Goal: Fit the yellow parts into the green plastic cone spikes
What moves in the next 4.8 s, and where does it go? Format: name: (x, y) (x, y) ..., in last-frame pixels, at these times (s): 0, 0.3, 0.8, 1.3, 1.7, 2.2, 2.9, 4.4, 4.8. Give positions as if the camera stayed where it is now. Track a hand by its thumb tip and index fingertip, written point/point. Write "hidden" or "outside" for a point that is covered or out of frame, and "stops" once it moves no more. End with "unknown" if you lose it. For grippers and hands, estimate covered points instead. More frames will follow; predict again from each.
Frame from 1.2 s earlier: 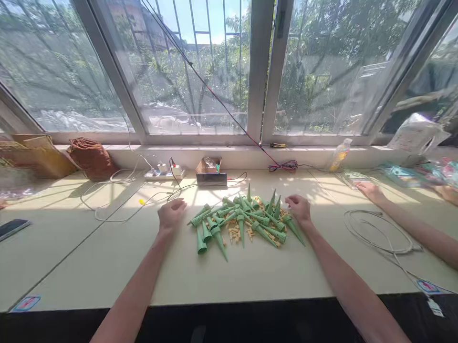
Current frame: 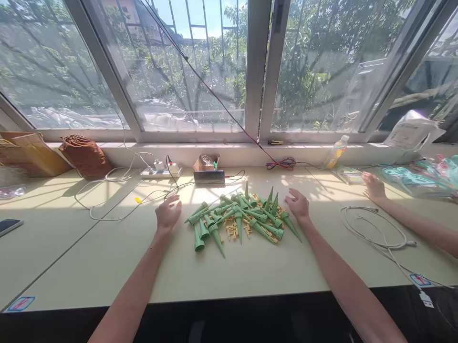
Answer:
left hand: (179, 202)/(180, 196) (182, 200)/(180, 201) (182, 204)/(180, 202) (185, 205)/(183, 205) (184, 200)/(184, 202) (185, 201)/(185, 203) (186, 201)/(186, 204) (243, 209)/(240, 204) (242, 208)/(240, 208)
right hand: (287, 196)/(288, 188) (285, 193)/(287, 195) (285, 196)/(288, 195) (283, 198)/(285, 199) (281, 196)/(283, 199) (286, 190)/(283, 199) (279, 194)/(281, 204) (258, 202)/(253, 205) (248, 216)/(248, 216)

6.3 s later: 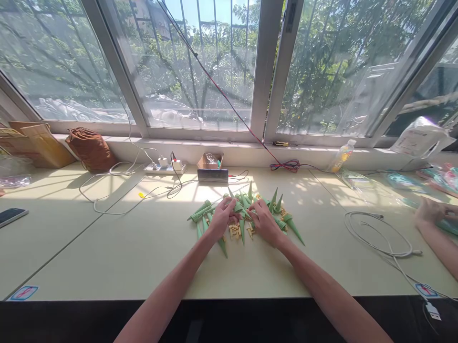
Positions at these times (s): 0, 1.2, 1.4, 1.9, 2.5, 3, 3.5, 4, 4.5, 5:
small yellow plastic part: (250, 212) (256, 203) (257, 203) (253, 205) (250, 209) (251, 208) (251, 209) (249, 209) stops
left hand: (238, 200)/(237, 202) (239, 202)/(243, 202) (240, 202)/(244, 202) (241, 204)/(246, 203) (243, 205)/(247, 205) (244, 205)/(247, 207) (247, 208)/(245, 209) (244, 205)/(242, 207) stops
right hand: (250, 211)/(249, 214) (259, 202)/(259, 203) (259, 202)/(259, 203) (254, 206)/(254, 208) (252, 207)/(252, 209) (252, 208)/(252, 209) (252, 208)/(252, 209) (252, 207)/(250, 204) (250, 210)/(244, 205) (249, 209)/(247, 213)

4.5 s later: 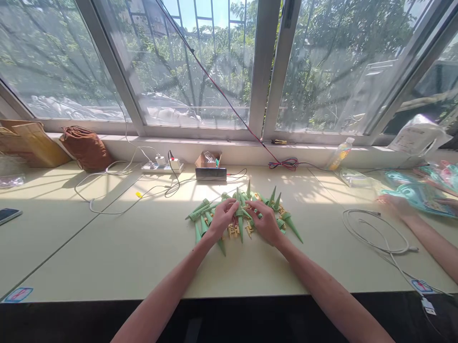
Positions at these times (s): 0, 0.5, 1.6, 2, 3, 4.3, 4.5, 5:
green plastic cone spike: (238, 203) (240, 201) (241, 201) (243, 205) (245, 211) (243, 209) (243, 207) (246, 206)
left hand: (241, 202)/(241, 206) (243, 205)/(240, 204) (244, 209)/(242, 204) (247, 211)/(248, 205) (244, 206)/(243, 205) (239, 199)/(241, 210) (240, 201)/(242, 209) (246, 212)/(246, 200)

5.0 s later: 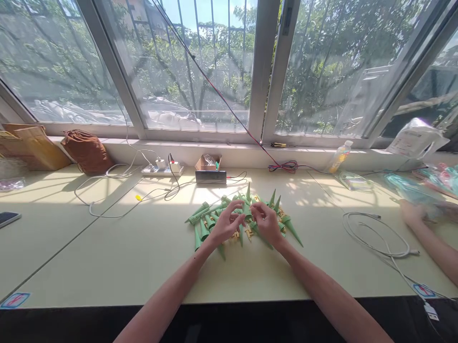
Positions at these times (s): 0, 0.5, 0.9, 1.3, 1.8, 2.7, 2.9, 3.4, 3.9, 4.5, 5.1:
left hand: (246, 215)/(246, 203) (244, 209)/(245, 201) (247, 214)/(245, 211) (248, 215)/(250, 211) (243, 206)/(243, 214) (248, 218)/(245, 206) (249, 215)/(244, 204) (242, 205)/(245, 209) (247, 215)/(244, 204) (251, 220)/(245, 203) (240, 205)/(246, 212)

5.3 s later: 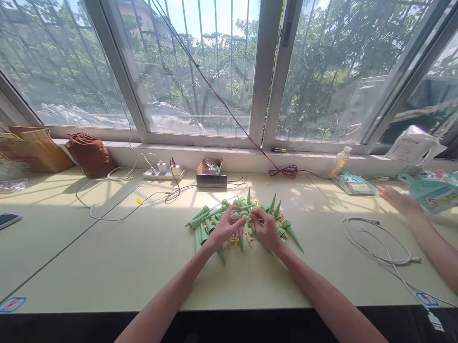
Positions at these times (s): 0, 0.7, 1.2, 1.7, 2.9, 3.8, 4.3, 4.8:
left hand: (248, 220)/(245, 212) (236, 206)/(243, 211) (239, 209)/(250, 220) (242, 212)/(245, 211) (239, 208)/(247, 215) (249, 221)/(240, 207) (238, 207)/(241, 211) (241, 210)/(245, 221)

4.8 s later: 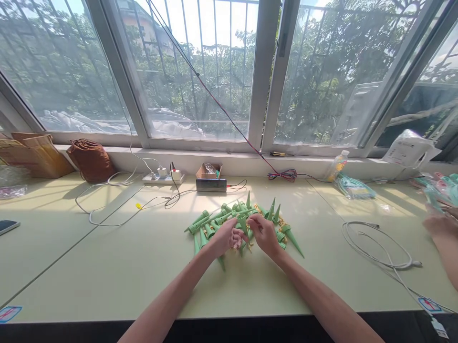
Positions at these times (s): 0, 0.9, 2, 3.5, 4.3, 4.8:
left hand: (241, 214)/(245, 225) (244, 221)/(238, 207) (240, 214)/(246, 222) (240, 215)/(243, 229) (239, 216)/(241, 221) (242, 219)/(243, 213)

